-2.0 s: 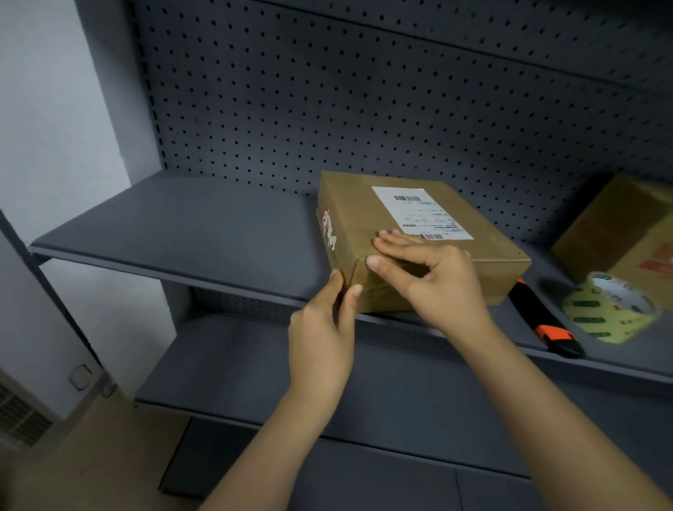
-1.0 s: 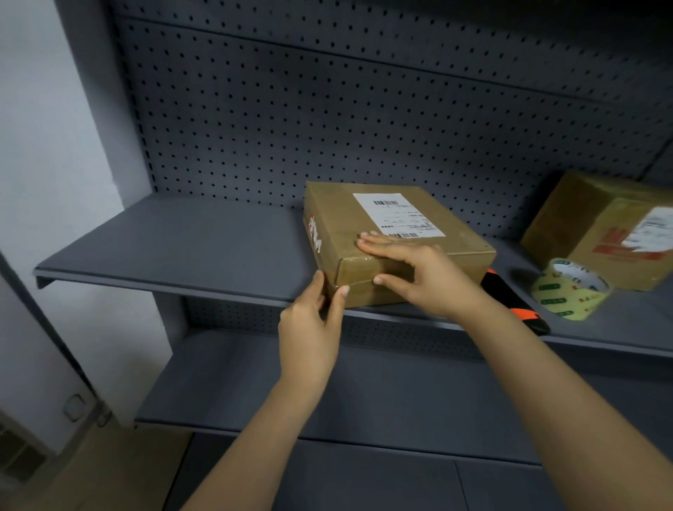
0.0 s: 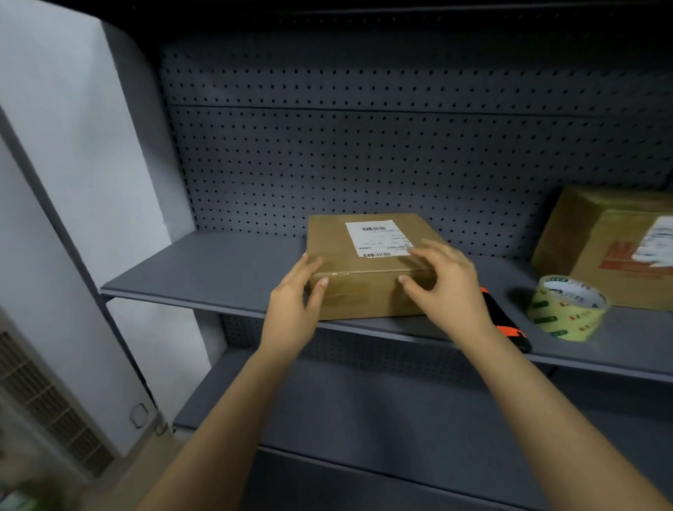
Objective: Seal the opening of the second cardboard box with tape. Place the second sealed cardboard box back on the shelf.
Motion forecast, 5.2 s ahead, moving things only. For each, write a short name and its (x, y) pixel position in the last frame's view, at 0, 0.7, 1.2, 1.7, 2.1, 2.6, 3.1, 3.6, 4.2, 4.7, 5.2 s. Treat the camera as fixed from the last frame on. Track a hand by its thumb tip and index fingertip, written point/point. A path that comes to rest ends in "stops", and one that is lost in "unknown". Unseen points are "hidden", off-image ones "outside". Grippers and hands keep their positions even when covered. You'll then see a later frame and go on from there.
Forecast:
flat cardboard box with white label and torn red side sticker: (373, 261) (406, 212) (565, 211) outside outside outside outside outside stops
left hand: (325, 280)/(318, 254) (338, 271)/(307, 232) (446, 293)/(413, 238) (654, 223)/(592, 170) outside/(630, 133) outside/(630, 157) outside outside unknown
right hand: (401, 277)/(408, 247) (446, 275)/(511, 224) (610, 325)/outside outside outside outside outside outside unknown

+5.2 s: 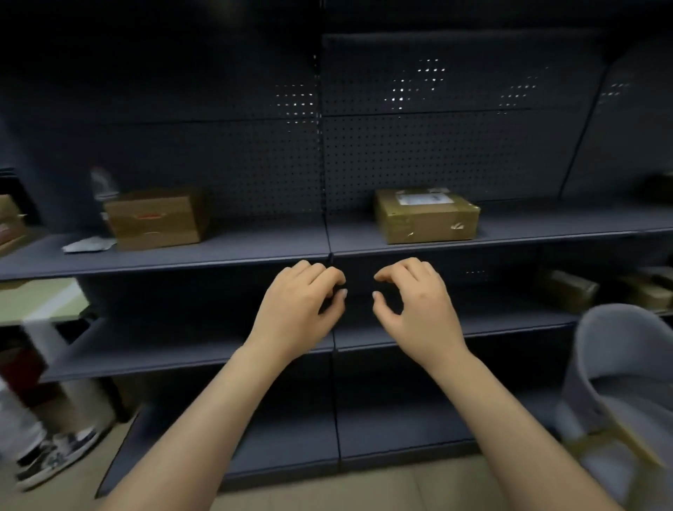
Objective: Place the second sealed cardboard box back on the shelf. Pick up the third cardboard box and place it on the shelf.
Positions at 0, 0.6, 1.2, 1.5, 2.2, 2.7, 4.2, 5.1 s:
flat cardboard box with yellowish taped corners and label scraps: (426, 215) (426, 215) (431, 204) (462, 177) outside hidden hidden hidden
left hand: (340, 292)/(338, 285) (399, 213)/(393, 207) (421, 208)/(395, 201) (439, 205)/(413, 176) outside unknown
right hand: (378, 296)/(379, 280) (451, 221)/(454, 214) (466, 200)/(471, 200) (495, 203)/(512, 198) unknown

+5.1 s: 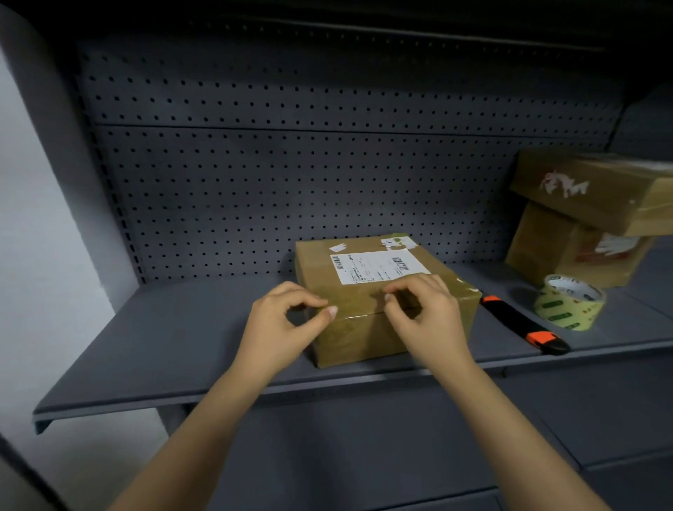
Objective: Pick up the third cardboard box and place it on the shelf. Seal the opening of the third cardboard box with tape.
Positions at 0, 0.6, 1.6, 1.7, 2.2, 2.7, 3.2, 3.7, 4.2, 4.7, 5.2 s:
roll of clear tape with yellow-green print: (569, 302) (569, 302) (569, 302) (569, 302) (569, 302) (569, 302) (569, 302) (569, 302) (575, 304) (600, 305) (470, 375)
left hand: (334, 311)/(330, 308) (312, 305)/(317, 305) (324, 315)/(331, 310) (328, 321)/(332, 312) (331, 323)/(328, 306) (335, 320)/(331, 312) (487, 359)/(473, 359) (598, 344)/(584, 344) (599, 315)/(587, 295) (638, 306)/(616, 300) (510, 374)/(478, 362)
right hand: (390, 299)/(386, 295) (364, 298)/(348, 297) (377, 302)/(346, 303) (377, 307)/(343, 306) (377, 305)/(347, 306) (378, 302)/(358, 303) (533, 368)/(521, 362) (658, 366)/(645, 362) (611, 322)/(612, 309) (648, 296)/(644, 297) (493, 327)/(486, 333)

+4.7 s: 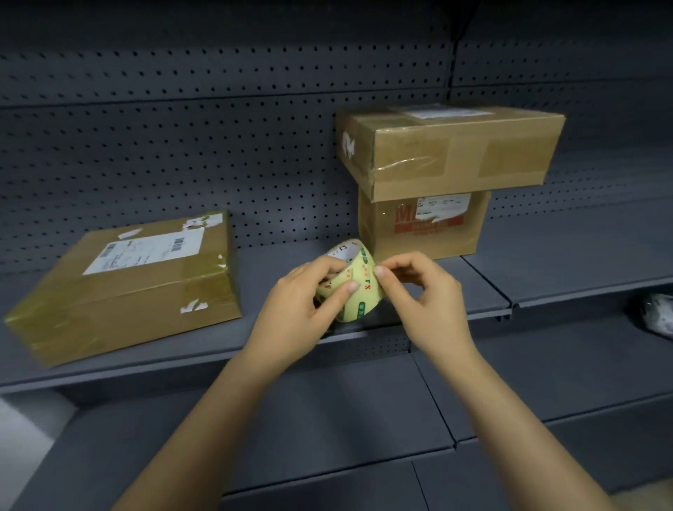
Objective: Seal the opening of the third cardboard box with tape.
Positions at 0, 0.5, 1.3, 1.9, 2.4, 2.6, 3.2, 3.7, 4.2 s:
roll of clear tape with yellow-green print: (350, 281) (133, 371) (54, 367) (73, 367) (77, 367) (76, 362) (81, 364) (74, 362) (82, 400)
left hand: (354, 282)/(348, 275) (90, 379)/(95, 363) outside/(20, 368) outside/(14, 351) outside/(13, 349) outside/(9, 344) (4, 324)/(16, 348) outside/(34, 340) (15, 350)/(53, 378)
right hand: (379, 269)/(380, 270) (113, 323)/(120, 328) outside (29, 281)/(40, 285) (35, 283)/(42, 286) (31, 277)/(40, 281) (43, 283)/(54, 255) (23, 314)/(13, 304) (29, 318)/(17, 310)

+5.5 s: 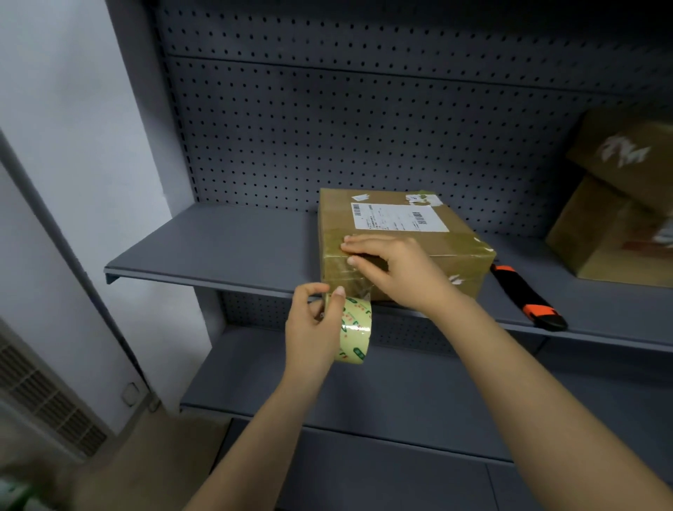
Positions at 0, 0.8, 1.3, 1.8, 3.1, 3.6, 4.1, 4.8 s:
roll of clear tape with yellow-green print: (349, 329) (406, 338) (408, 339) (399, 341) (400, 336) (403, 337) (387, 375) (370, 353)
black and orange utility knife: (527, 297) (520, 285) (465, 287) (434, 297) (499, 302) (516, 295) stops
left hand: (339, 286)/(332, 292) (391, 295)/(383, 303) (378, 300)/(387, 304) (369, 301)/(377, 303) (373, 297)/(380, 298) (378, 294)/(383, 299) (362, 333)/(368, 341) (350, 308)/(357, 317)
right hand: (349, 259)/(342, 242) (516, 287)/(534, 287) (461, 297)/(454, 278) (435, 307)/(427, 290) (506, 309)/(485, 295) (421, 281)/(414, 269) (384, 267)/(376, 254) (368, 308)/(365, 296)

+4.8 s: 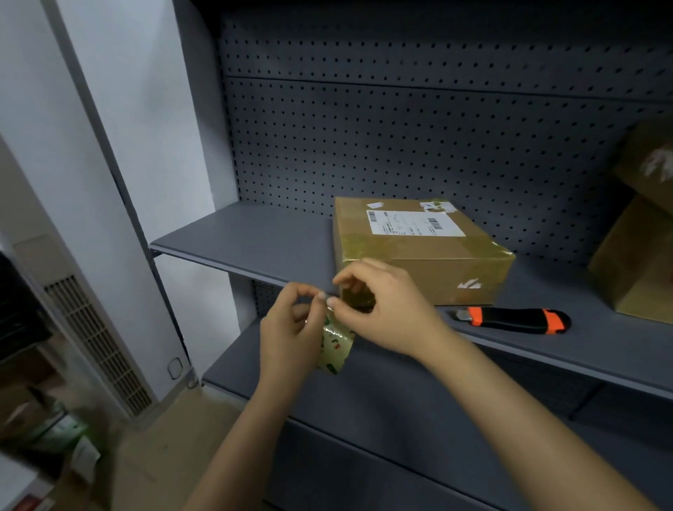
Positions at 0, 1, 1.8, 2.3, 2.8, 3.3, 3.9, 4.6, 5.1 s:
roll of clear tape with yellow-green print: (330, 340) (272, 280) (308, 277) (316, 274) (311, 275) (313, 276) (318, 282) (316, 284) (331, 313)
left hand: (321, 296)/(324, 305) (286, 248)/(271, 274) (324, 236)/(294, 257) (336, 237)/(305, 253) (332, 239)/(302, 254) (333, 237)/(307, 255) (338, 245)/(311, 262) (329, 251)/(307, 274) (345, 273)/(328, 302)
right hand: (332, 296)/(336, 286) (304, 234)/(306, 247) (361, 219)/(365, 229) (373, 225)/(372, 233) (366, 225)/(366, 231) (367, 228)/(370, 226) (371, 244)/(381, 237) (352, 253)/(359, 239) (371, 267)/(373, 250)

